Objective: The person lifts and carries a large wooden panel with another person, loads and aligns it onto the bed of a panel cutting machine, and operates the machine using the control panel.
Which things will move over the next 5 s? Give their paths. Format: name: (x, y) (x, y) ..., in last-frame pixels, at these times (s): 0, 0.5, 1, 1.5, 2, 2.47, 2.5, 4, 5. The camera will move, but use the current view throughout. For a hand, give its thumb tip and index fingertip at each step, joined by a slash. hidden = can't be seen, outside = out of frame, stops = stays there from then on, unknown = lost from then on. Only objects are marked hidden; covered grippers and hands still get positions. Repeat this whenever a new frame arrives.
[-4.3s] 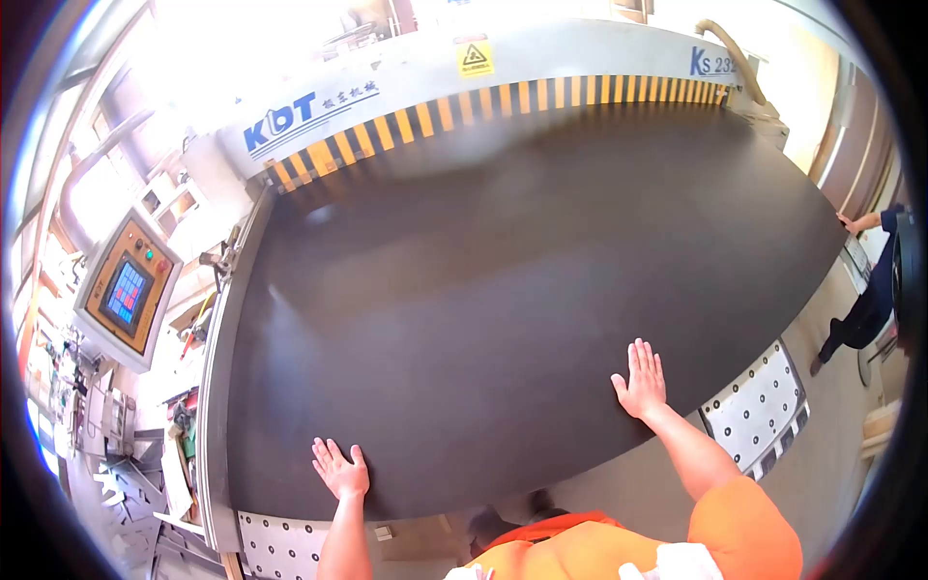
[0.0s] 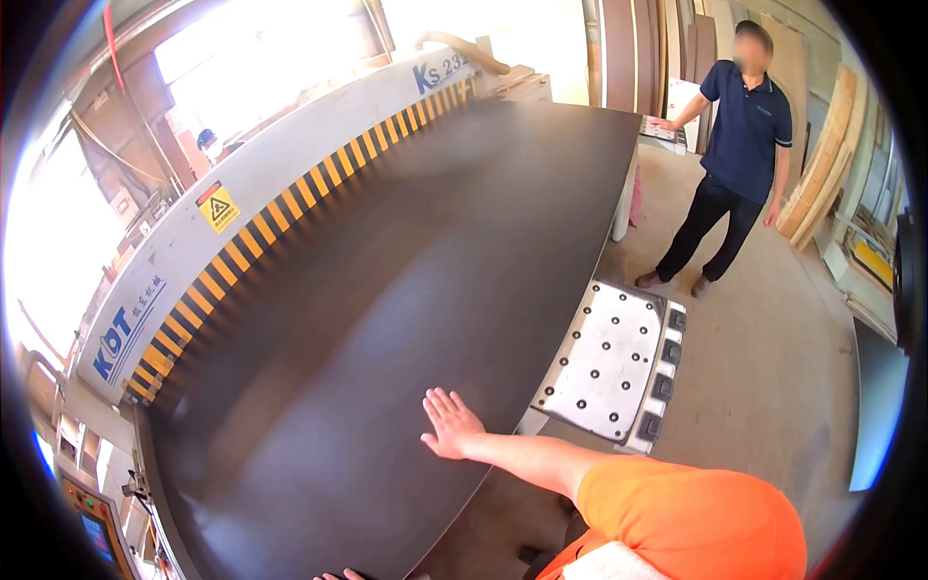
large black wooden panel: (389, 322) (364, 348) (340, 373) (317, 398) (318, 401) (326, 375) (326, 374) (295, 438) (319, 389)

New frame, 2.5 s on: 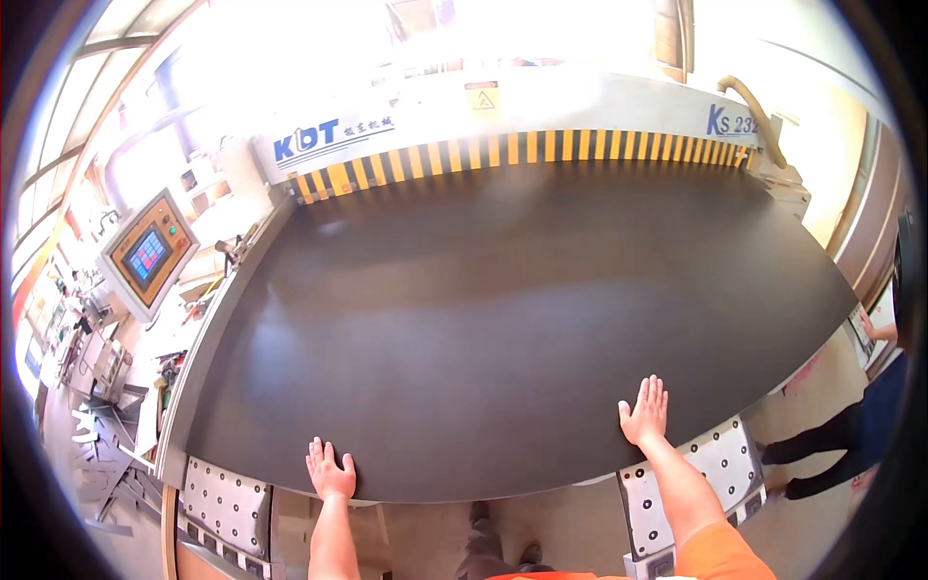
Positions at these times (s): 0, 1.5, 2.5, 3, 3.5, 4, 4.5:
large black wooden panel: (500, 312) (425, 336) (484, 317) (504, 315) (485, 302) (476, 280) (472, 246)
right hand: (624, 404)/(651, 379) (628, 402)/(646, 378) (627, 408)/(647, 381) (643, 417)/(655, 390) (637, 362)/(644, 343) (601, 292)/(609, 282) (574, 247)/(583, 239)

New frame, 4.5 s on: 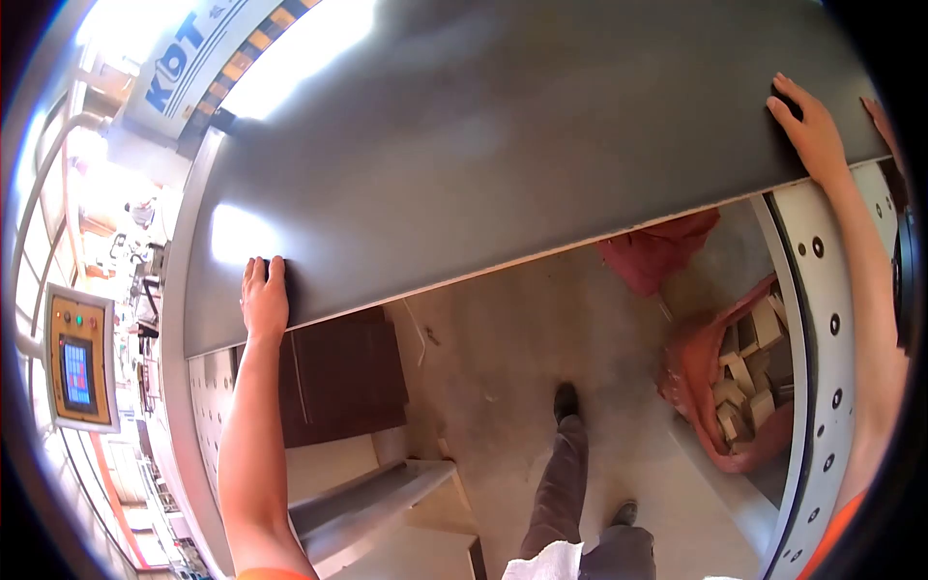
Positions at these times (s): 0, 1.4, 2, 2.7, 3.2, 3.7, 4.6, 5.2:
large black wooden panel: (500, 101) (269, 134) (199, 184) (188, 143) (196, 169) (198, 164) (203, 153) (181, 204)
left hand: (279, 263)/(261, 257) (268, 196)/(274, 207) (149, 264)/(146, 257) (99, 307)/(92, 301) (256, 447)/(257, 431) (256, 438)/(258, 424) (372, 564)/(374, 551) outside
right hand: (776, 100)/(782, 80) (632, 60)/(631, 38) (325, 179)/(330, 158) (317, 185)/(317, 161) (318, 186)/(320, 162) unknown

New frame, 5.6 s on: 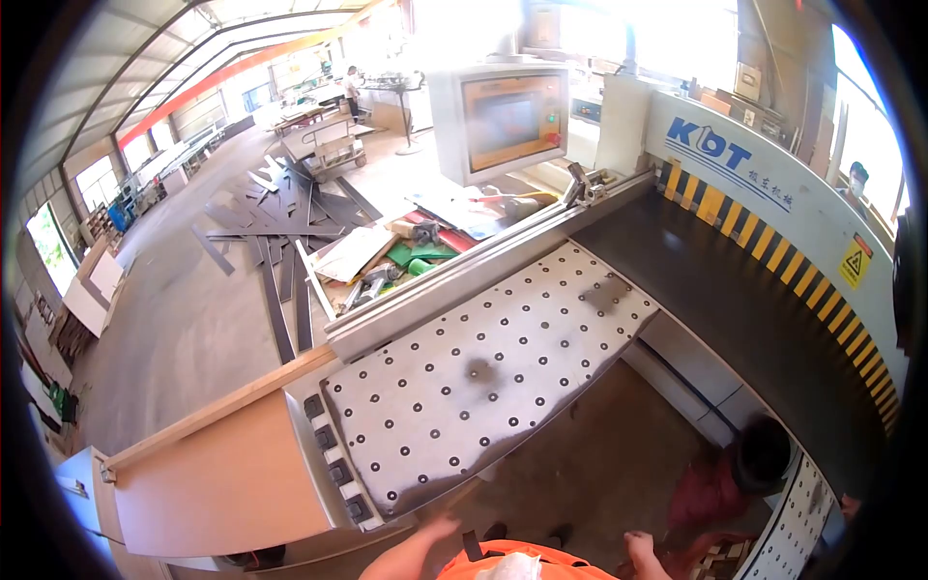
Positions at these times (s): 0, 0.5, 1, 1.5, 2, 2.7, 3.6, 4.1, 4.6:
large black wooden panel: (754, 322) (754, 322) (754, 322) (754, 322) (754, 322) (754, 322) (754, 322) (847, 423) hidden
left hand: (462, 521)/(453, 516) (434, 537)/(428, 535) (458, 523)/(450, 519) (452, 527)/(445, 525) (463, 521)/(455, 518) unknown
right hand: (622, 536)/(622, 536) (585, 550)/(587, 550) (601, 538)/(605, 537) (599, 535)/(601, 534) (608, 540)/(612, 539) (672, 543)/(671, 544) (724, 461)/(722, 467) (677, 534)/(667, 538) unknown

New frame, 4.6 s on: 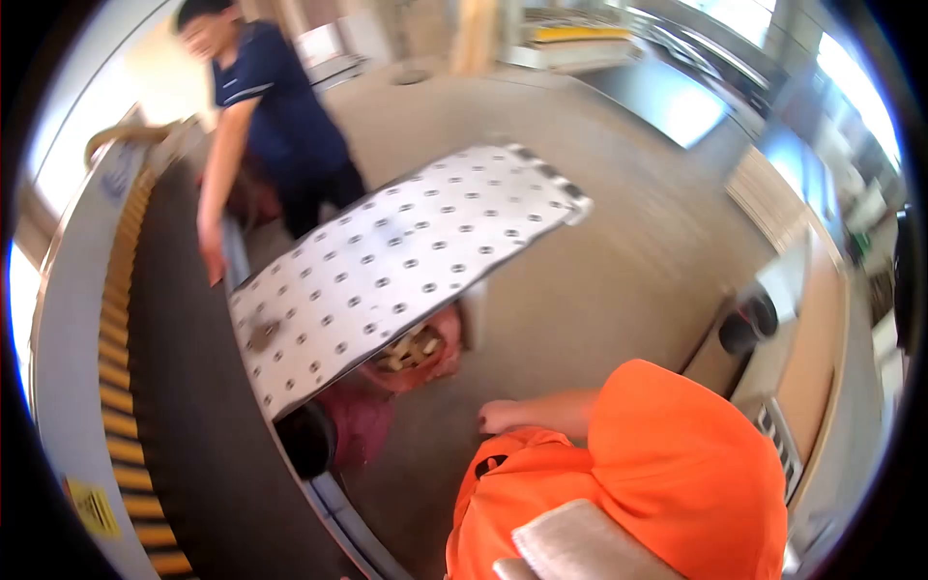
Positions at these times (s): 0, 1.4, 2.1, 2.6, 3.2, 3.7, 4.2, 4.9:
large black wooden panel: hidden (256, 557) outside outside (271, 574) outside outside outside

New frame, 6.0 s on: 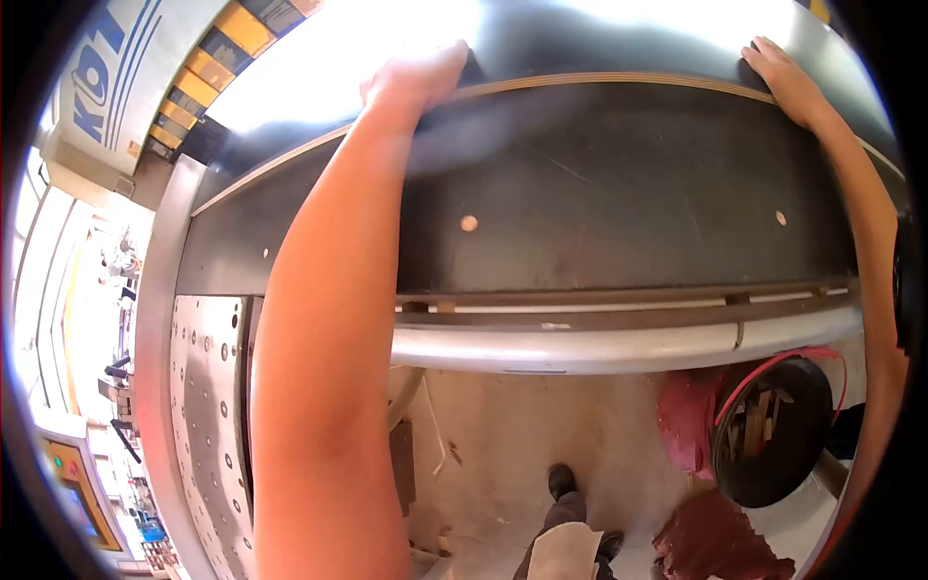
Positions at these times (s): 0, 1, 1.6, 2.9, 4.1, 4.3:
large black wooden panel: (580, 36) (518, 20) (474, 32) (435, 46) (454, 62) (416, 72)
left hand: (459, 43)/(433, 44) (451, 16)/(433, 24) (159, 514)/(147, 500) (99, 470)/(80, 457) (252, 555)/(234, 532) (257, 557)/(236, 533)
right hand: (756, 64)/(745, 44) (725, 37)/(721, 25) (696, 50)/(738, 47) (522, 35)/(628, 48) (536, 42)/(644, 40) (538, 42)/(641, 38)

